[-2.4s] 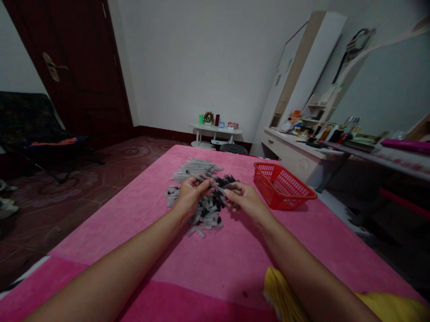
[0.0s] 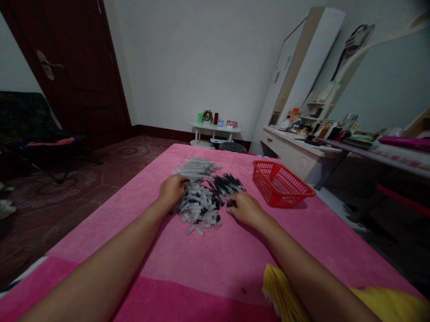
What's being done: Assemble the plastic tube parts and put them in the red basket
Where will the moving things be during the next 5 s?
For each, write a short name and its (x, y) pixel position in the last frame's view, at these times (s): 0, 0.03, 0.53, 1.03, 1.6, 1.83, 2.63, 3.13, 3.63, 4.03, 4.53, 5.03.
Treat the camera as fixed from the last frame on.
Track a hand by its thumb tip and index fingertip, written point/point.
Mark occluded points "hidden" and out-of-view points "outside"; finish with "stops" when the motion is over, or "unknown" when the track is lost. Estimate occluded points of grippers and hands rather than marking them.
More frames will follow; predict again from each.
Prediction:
translucent pen barrel: hidden hidden hidden hidden hidden hidden hidden (190, 177) (196, 180) (202, 180) (193, 177) (204, 184)
black pen refill: hidden hidden hidden hidden hidden hidden hidden hidden hidden (231, 187) (221, 194) (221, 192)
left hand: (186, 183)/(189, 182) (185, 182)/(189, 181) (179, 181)/(181, 177) (171, 180)/(175, 177) (182, 180)/(187, 175) (183, 181)/(186, 179) (185, 180)/(190, 178) (189, 179)/(194, 177) (193, 182)/(199, 182) (200, 184)/(206, 183) (194, 175)/(197, 172) (202, 186)/(207, 183)
right hand: (229, 209)/(228, 208) (229, 209)/(229, 208) (227, 210)/(229, 207) (227, 210)/(229, 206) (227, 210)/(228, 207) (227, 210)/(228, 207) (236, 199)/(234, 198) (234, 198)/(231, 195) (240, 193)/(235, 190) (235, 191)/(230, 187) (223, 202)/(222, 197) (228, 197)/(227, 196)

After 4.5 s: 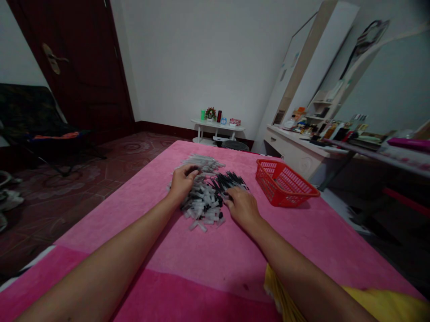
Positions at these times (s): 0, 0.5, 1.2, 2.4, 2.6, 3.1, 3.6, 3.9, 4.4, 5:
translucent pen barrel: (196, 174) (207, 181) (214, 185) (216, 188) stops
left hand: (198, 172)/(200, 169) (205, 183)/(211, 181) (207, 186)/(213, 185) (210, 189)/(216, 188) stops
right hand: (226, 199)/(224, 194) (231, 194)/(230, 194) (229, 193)/(229, 190) (231, 192)/(230, 193) (234, 187)/(235, 201) (231, 189)/(232, 204) (230, 191)/(231, 196) (230, 190)/(231, 199) (229, 192)/(229, 196) (228, 194)/(229, 200)

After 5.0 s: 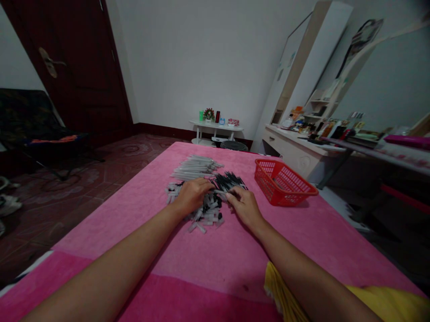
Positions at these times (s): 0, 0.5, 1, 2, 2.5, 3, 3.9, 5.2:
translucent pen barrel: (216, 191) (189, 164) (186, 171) (205, 177) (210, 182) (212, 184) (212, 182) hidden
translucent pen cap: hidden hidden (217, 219) (228, 190) (230, 191) (228, 193) (228, 195) hidden
left hand: (209, 191)/(215, 190) (194, 169)/(194, 165) (192, 167)/(191, 169) (207, 172)/(206, 174) (215, 177)/(211, 178) (218, 181)/(208, 182) (222, 183)/(212, 182) (188, 181)/(190, 180)
right hand: (227, 194)/(228, 201) (233, 188)/(233, 197) (219, 219)/(222, 215) (229, 192)/(227, 187) (230, 192)/(228, 188) (232, 192)/(229, 192) (226, 197)/(229, 200) (257, 179)/(255, 179)

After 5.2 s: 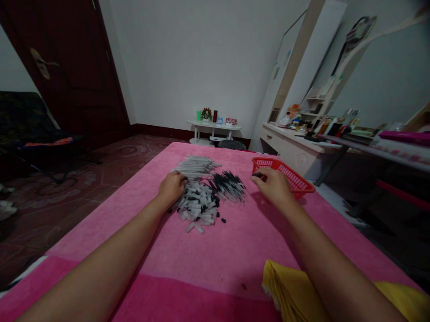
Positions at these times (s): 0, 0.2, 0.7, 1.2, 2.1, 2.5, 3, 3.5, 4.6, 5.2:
translucent pen barrel: hidden hidden hidden hidden (198, 178) (201, 179) (202, 179) (203, 180) (207, 183) (212, 186)
black pen refill: hidden hidden hidden hidden hidden hidden (244, 185) (240, 183) (221, 192) (221, 190)
left hand: (185, 181)/(188, 180) (185, 181)/(187, 177) (186, 181)/(187, 181) (185, 182)/(187, 179) (196, 181)/(202, 178) (199, 182)/(206, 180) (201, 183)/(206, 181) (201, 185)/(207, 183) (205, 187)/(213, 184) (206, 191)/(215, 187)
right hand: (254, 177)/(252, 178) (235, 195)/(232, 194) (228, 203)/(227, 201) (231, 203)/(233, 201) (251, 188)/(247, 188) (248, 188)/(244, 188) (249, 188)/(243, 188) (247, 184)/(242, 183) (225, 197)/(224, 197) (224, 192)/(225, 190)

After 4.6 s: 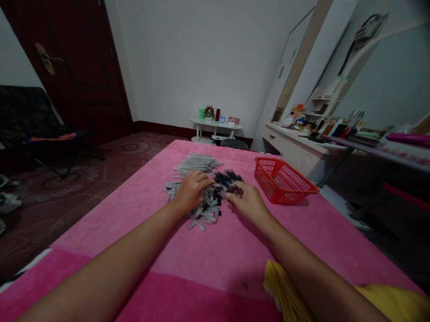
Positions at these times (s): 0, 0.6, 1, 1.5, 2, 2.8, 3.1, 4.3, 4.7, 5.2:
translucent pen barrel: (210, 182) (214, 184) (216, 185) (219, 188) (219, 188) (220, 191) (220, 191) (194, 172) stops
translucent pen cap: hidden hidden hidden hidden hidden hidden hidden hidden (215, 215) (226, 192)
left hand: (208, 186)/(215, 183) (209, 189)/(217, 185) (209, 189)/(218, 186) (215, 192)/(221, 189) (215, 193)/(221, 191) (215, 194)/(222, 192) (215, 193)/(222, 192) (200, 167)/(197, 169) stops
right hand: (227, 195)/(226, 196) (227, 190)/(228, 189) (227, 191)/(229, 189) (231, 191)/(227, 190) (227, 191)/(228, 193) (226, 191)/(229, 194) (226, 191)/(231, 199) (216, 218)/(215, 214) (216, 217)/(215, 214) (225, 193)/(227, 189)

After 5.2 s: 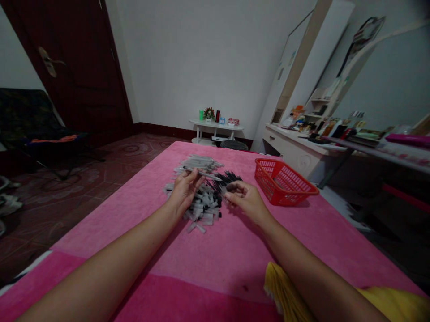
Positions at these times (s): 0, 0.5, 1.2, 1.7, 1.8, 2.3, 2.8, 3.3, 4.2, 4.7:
translucent pen barrel: (196, 174) (205, 177) (212, 183) (215, 183) (215, 181) (271, 156) (280, 183) hidden hidden hidden
left hand: (198, 169)/(195, 172) (204, 172)/(200, 174) (213, 177)/(207, 178) (215, 180)/(211, 177) (214, 178)/(211, 175) (194, 172)/(196, 170) (187, 182)/(190, 180) (187, 182)/(189, 180) (190, 182)/(199, 178) (191, 181)/(199, 177)
right hand: (225, 195)/(227, 191) (229, 193)/(226, 189) (233, 192)/(230, 191) (231, 197)/(232, 200) (230, 196)/(231, 200) (280, 165)/(279, 162) (280, 181)/(284, 181) (273, 170)/(273, 169) (252, 195)/(249, 196) (250, 190)/(249, 191)

